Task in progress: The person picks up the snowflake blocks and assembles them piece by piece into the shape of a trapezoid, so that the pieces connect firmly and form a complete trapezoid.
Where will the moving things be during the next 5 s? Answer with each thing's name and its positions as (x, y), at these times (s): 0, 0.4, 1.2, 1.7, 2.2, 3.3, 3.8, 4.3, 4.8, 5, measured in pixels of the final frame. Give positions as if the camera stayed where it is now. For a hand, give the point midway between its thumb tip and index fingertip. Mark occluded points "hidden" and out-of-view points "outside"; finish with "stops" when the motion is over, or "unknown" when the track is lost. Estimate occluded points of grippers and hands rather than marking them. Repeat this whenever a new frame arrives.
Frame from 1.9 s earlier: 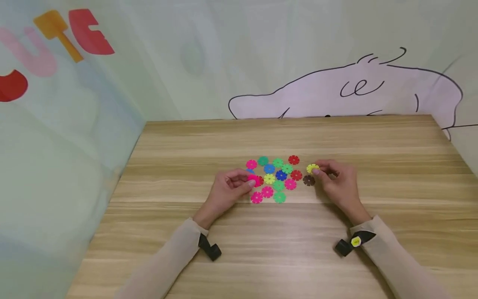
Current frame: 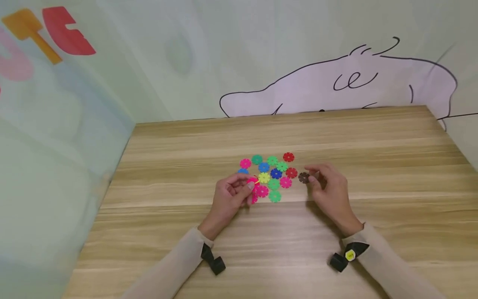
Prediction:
pink snowflake block: (252, 184) (253, 183) (263, 191) (264, 192) (262, 197) (257, 211) stops
yellow snowflake block: (258, 181) (260, 181) (273, 191) (274, 193) (271, 196) (263, 201) stops
brown snowflake block: (304, 178) (305, 178) (285, 188) (285, 189) (280, 190) (270, 194) stops
red snowflake block: (291, 173) (291, 173) (291, 173) (291, 173) (291, 173) (291, 173) (294, 173) (291, 176) (281, 188) (280, 188)
left hand: (246, 183) (248, 182) (257, 192) (258, 194) (257, 197) (259, 191) stops
right hand: (297, 172) (294, 177) (274, 189) (273, 190) (270, 190) (283, 170) (286, 172) (282, 176) (272, 186) (271, 187)

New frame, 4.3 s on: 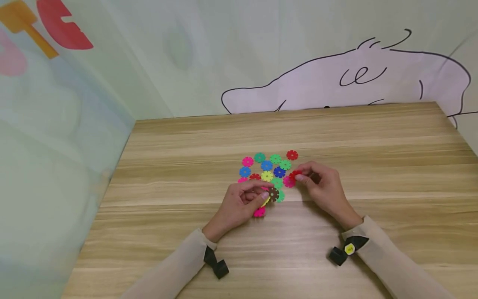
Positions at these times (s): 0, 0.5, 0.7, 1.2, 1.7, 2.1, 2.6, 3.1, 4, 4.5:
red snowflake block: (295, 175) (285, 187) (284, 188) (280, 195) (277, 190) (277, 189) (274, 189) (271, 188) (273, 194) (269, 195)
red snowflake block: (292, 155) (292, 155) (292, 155) (292, 155) (292, 155) (292, 155) (293, 157) (294, 164) (282, 189) (276, 191)
right hand: (286, 175) (275, 185) (275, 186) (272, 195) (278, 171) (287, 152) (283, 157) (282, 165) (272, 190) (265, 192)

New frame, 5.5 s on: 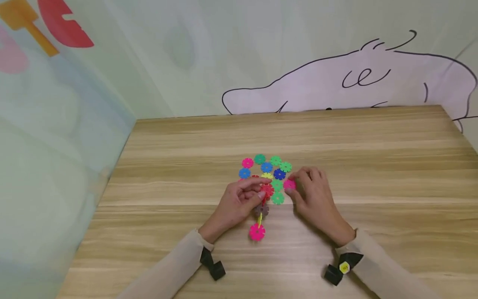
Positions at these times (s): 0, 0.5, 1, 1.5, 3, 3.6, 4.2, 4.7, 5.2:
pink snowflake block: (257, 233) (251, 233) (249, 235) (250, 240) (242, 230) (243, 228) (243, 228) (244, 230) (241, 235)
yellow snowflake block: (260, 220) (255, 222) (253, 223) (255, 228) (247, 219) (248, 217) (248, 217) (249, 220) (247, 225)
brown snowflake block: (261, 210) (259, 212) (258, 214) (260, 218) (253, 208) (253, 207) (253, 207) (254, 209) (253, 215)
pink snowflake block: (289, 185) (285, 188) (279, 192) (276, 196) (276, 192) (275, 191) (275, 192) (275, 192) (275, 198)
light green snowflake block: (285, 167) (285, 167) (285, 167) (285, 167) (288, 170) (288, 189) (287, 192) (285, 191) (282, 196)
right hand: (278, 184) (274, 189) (271, 194) (268, 198) (281, 170) (280, 186) (280, 189) (278, 189) (276, 195)

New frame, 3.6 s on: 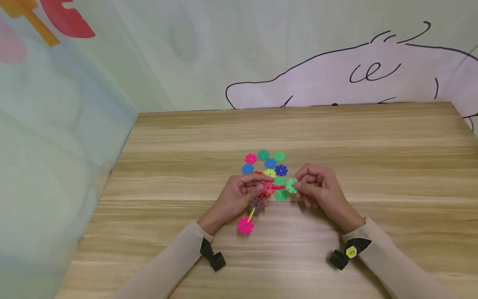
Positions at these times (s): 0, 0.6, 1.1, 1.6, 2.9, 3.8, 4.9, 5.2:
pink snowflake block: (246, 225) (246, 225) (247, 227) (244, 232) (245, 242) (246, 243) (246, 247) (243, 240)
yellow snowflake block: (251, 214) (251, 214) (253, 217) (250, 222) (247, 232) (248, 233) (248, 236) (245, 228)
brown snowflake block: (256, 203) (257, 204) (257, 206) (256, 212) (250, 221) (251, 221) (251, 225) (248, 218)
red snowflake block: (261, 197) (262, 197) (262, 199) (261, 203) (252, 212) (254, 210) (253, 213) (250, 207)
red snowflake block: (268, 189) (268, 189) (269, 190) (268, 195) (255, 197) (257, 204) (257, 206) (256, 199)
light green snowflake block: (292, 186) (292, 190) (290, 189) (287, 193) (277, 194) (273, 189) (273, 191) (270, 184)
right hand: (284, 183) (285, 186) (282, 187) (280, 192) (275, 180) (278, 177) (273, 185) (276, 180)

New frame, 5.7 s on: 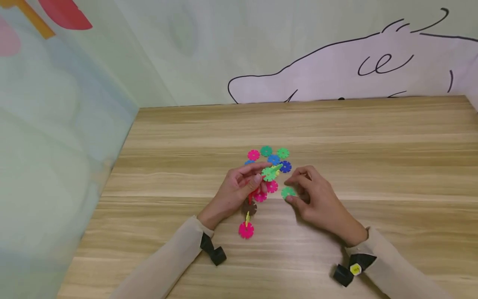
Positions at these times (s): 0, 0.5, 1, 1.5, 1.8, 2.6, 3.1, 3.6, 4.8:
pink snowflake block: (246, 230) (245, 231) (244, 233) (244, 235) (243, 236) (242, 238) (243, 240) (234, 235) (231, 241)
yellow snowflake block: (247, 219) (247, 220) (246, 223) (247, 224) (246, 225) (245, 228) (246, 230) (236, 224) (235, 231)
brown snowflake block: (249, 208) (249, 209) (249, 212) (250, 214) (250, 215) (248, 217) (248, 219) (240, 214) (238, 220)
red snowflake block: (255, 192) (256, 193) (258, 197) (258, 198) (256, 200) (254, 194) (254, 202) (248, 190) hidden
light green snowflake block: (269, 174) (270, 175) (273, 181) (274, 184) (275, 185) (275, 189) (273, 188) (267, 186) (263, 190)
light green snowflake block: (276, 168) (278, 170) (282, 175) (284, 178) (284, 180) (284, 185) (282, 184) (277, 185) (274, 189)
light green snowflake block: (288, 194) (292, 189) (298, 173) (295, 176) (294, 177) (292, 181) (291, 181) (286, 185) (284, 187)
left hand: (259, 171) (260, 172) (263, 178) (265, 181) stops
right hand: (276, 191) (281, 184) (289, 170) (286, 172) (286, 173) (283, 177) (284, 175) (278, 181) (276, 166)

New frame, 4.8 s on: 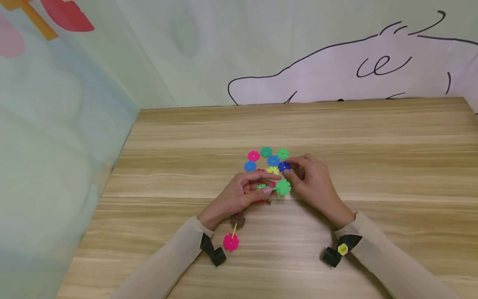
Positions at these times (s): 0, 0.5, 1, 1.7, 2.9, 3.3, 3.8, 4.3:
pink snowflake block: (231, 242) (231, 242) (232, 243) (234, 244) (234, 250) (236, 252) (239, 258) (239, 257)
yellow snowflake block: (235, 231) (234, 231) (235, 232) (235, 232) (236, 237) (238, 239) (240, 246) (240, 245)
brown snowflake block: (238, 220) (237, 221) (238, 221) (238, 222) (240, 227) (241, 229) (242, 235) (241, 233)
light green snowflake block: (283, 187) (283, 187) (282, 185) (278, 181) (279, 182) (279, 184) (275, 183) (274, 184)
dark blue snowflake block: (285, 167) (286, 166) (289, 171) (293, 181) (288, 184) stops
right hand: (276, 167) (277, 165) (280, 170) (283, 181) (280, 187) (279, 188) (277, 184) (281, 162)

